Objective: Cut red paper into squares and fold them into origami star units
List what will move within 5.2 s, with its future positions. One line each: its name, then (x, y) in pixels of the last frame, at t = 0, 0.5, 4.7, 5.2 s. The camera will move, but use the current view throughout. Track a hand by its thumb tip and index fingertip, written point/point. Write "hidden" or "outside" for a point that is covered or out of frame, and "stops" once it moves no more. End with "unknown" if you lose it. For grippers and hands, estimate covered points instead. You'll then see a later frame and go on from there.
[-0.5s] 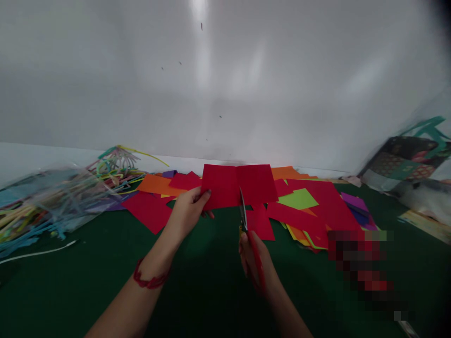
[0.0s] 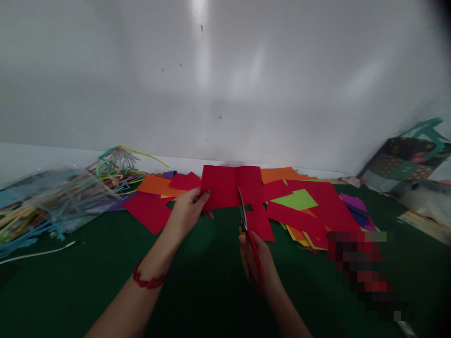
red paper sheet: (233, 187) (234, 189) (217, 198) (203, 206)
left hand: (212, 192)/(213, 202) (215, 194)/(216, 203) (210, 201)/(210, 204) (195, 207)/(196, 201)

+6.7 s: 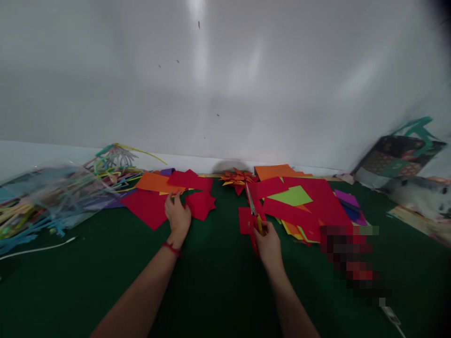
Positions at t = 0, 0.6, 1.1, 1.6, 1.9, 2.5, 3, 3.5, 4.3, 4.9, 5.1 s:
red and yellow scissors: (254, 215) (273, 216) (268, 219) (263, 221) (263, 224) (272, 230) stops
creased red paper sheet: (248, 222) (248, 222) (253, 230) (226, 203) (230, 203) (250, 217) (244, 230) (237, 231) (240, 232) (237, 232) (235, 224)
left hand: (189, 202)/(183, 190) (250, 246)/(252, 236) (249, 248)/(252, 229) (220, 208)/(222, 210) (224, 206)/(223, 205) (229, 205)/(231, 199) (226, 218)/(227, 230) (228, 226)/(235, 215) (226, 207)/(226, 203) (231, 228)/(228, 231) (229, 217)/(225, 222)
right hand: (253, 224)/(257, 224) (269, 223)/(274, 223) unknown

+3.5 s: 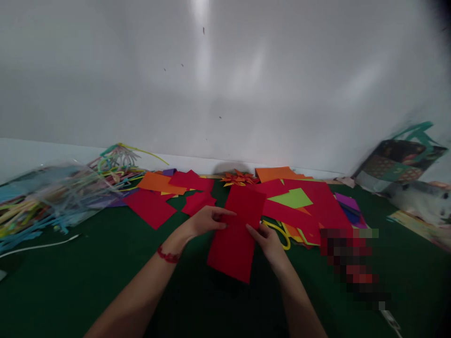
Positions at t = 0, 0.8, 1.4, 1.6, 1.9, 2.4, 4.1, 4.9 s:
red and yellow scissors: (273, 232) (273, 232) (273, 232) (273, 232) (273, 232) (273, 232) (248, 224) (248, 226)
creased red paper sheet: (237, 231) (240, 232) (238, 232) (235, 224) (228, 209) (224, 223) (221, 174) (218, 176)
left hand: (228, 226)/(235, 216) (227, 208)/(226, 204) (231, 228)/(228, 231) (229, 218)/(225, 223) (219, 201)/(218, 201) (203, 216)/(191, 219) (200, 184)/(200, 193) (198, 183)/(199, 186)
right hand: (250, 226)/(244, 222) (254, 223)/(249, 221) (247, 229)/(242, 223) (248, 225)/(244, 222) (248, 230)/(246, 228) (255, 225)/(256, 229) (242, 226)/(244, 231) (247, 227)/(239, 228)

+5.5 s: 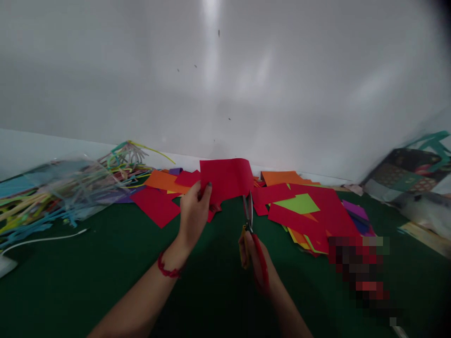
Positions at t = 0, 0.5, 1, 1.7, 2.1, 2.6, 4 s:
creased red paper sheet: (226, 179) (236, 188) stops
left hand: (212, 185)/(211, 196) (223, 191)/(221, 201) (223, 192)/(222, 202) (224, 193)/(223, 204) (224, 193)/(222, 204) (223, 192)/(220, 204) (220, 191)/(221, 200)

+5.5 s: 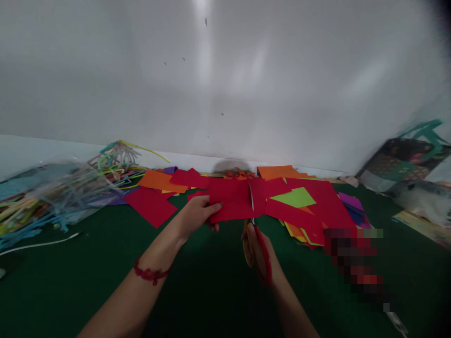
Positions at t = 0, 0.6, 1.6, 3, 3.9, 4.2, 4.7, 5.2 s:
creased red paper sheet: (236, 199) (236, 199) (236, 199) (236, 203) (234, 203) (234, 203) (230, 204) (222, 204)
left hand: (226, 204)/(223, 215) (225, 205)/(222, 216) (225, 204)/(220, 216) (228, 209)/(221, 218) (227, 209)/(221, 220) (228, 208)/(219, 221) (227, 209)/(220, 219) (218, 207)/(216, 207)

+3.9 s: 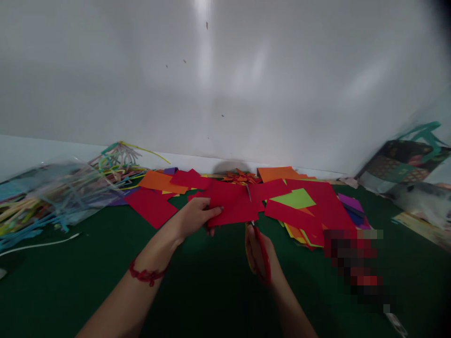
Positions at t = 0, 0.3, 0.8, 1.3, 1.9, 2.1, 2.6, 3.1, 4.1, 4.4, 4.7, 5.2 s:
red and yellow scissors: (254, 227) (254, 227) (255, 229) (255, 223) (275, 228) (280, 229) stops
creased red paper sheet: (234, 204) (233, 204) (230, 204) (222, 205) (232, 224) (224, 232) (229, 235) (232, 238) (232, 239) (232, 229) stops
left hand: (227, 209)/(221, 220) (227, 209)/(219, 221) (227, 210)/(219, 220) (218, 208)/(216, 208) (225, 227)/(224, 223) (218, 235)/(218, 231) (219, 233)/(222, 239) (220, 238)/(221, 233) (218, 237)/(222, 228) (220, 238)/(223, 234) (216, 230)/(220, 242) (220, 236)/(220, 238)
right hand: (249, 228)/(247, 243) (248, 227)/(248, 243) (248, 228)/(248, 244) (250, 228)/(250, 235) (283, 229)/(280, 232) (285, 225)/(284, 226) (244, 230)/(246, 235) (245, 233)/(244, 229) (246, 231)/(243, 227) (250, 226)/(244, 227) (241, 232)/(241, 228) (240, 235)/(240, 235)

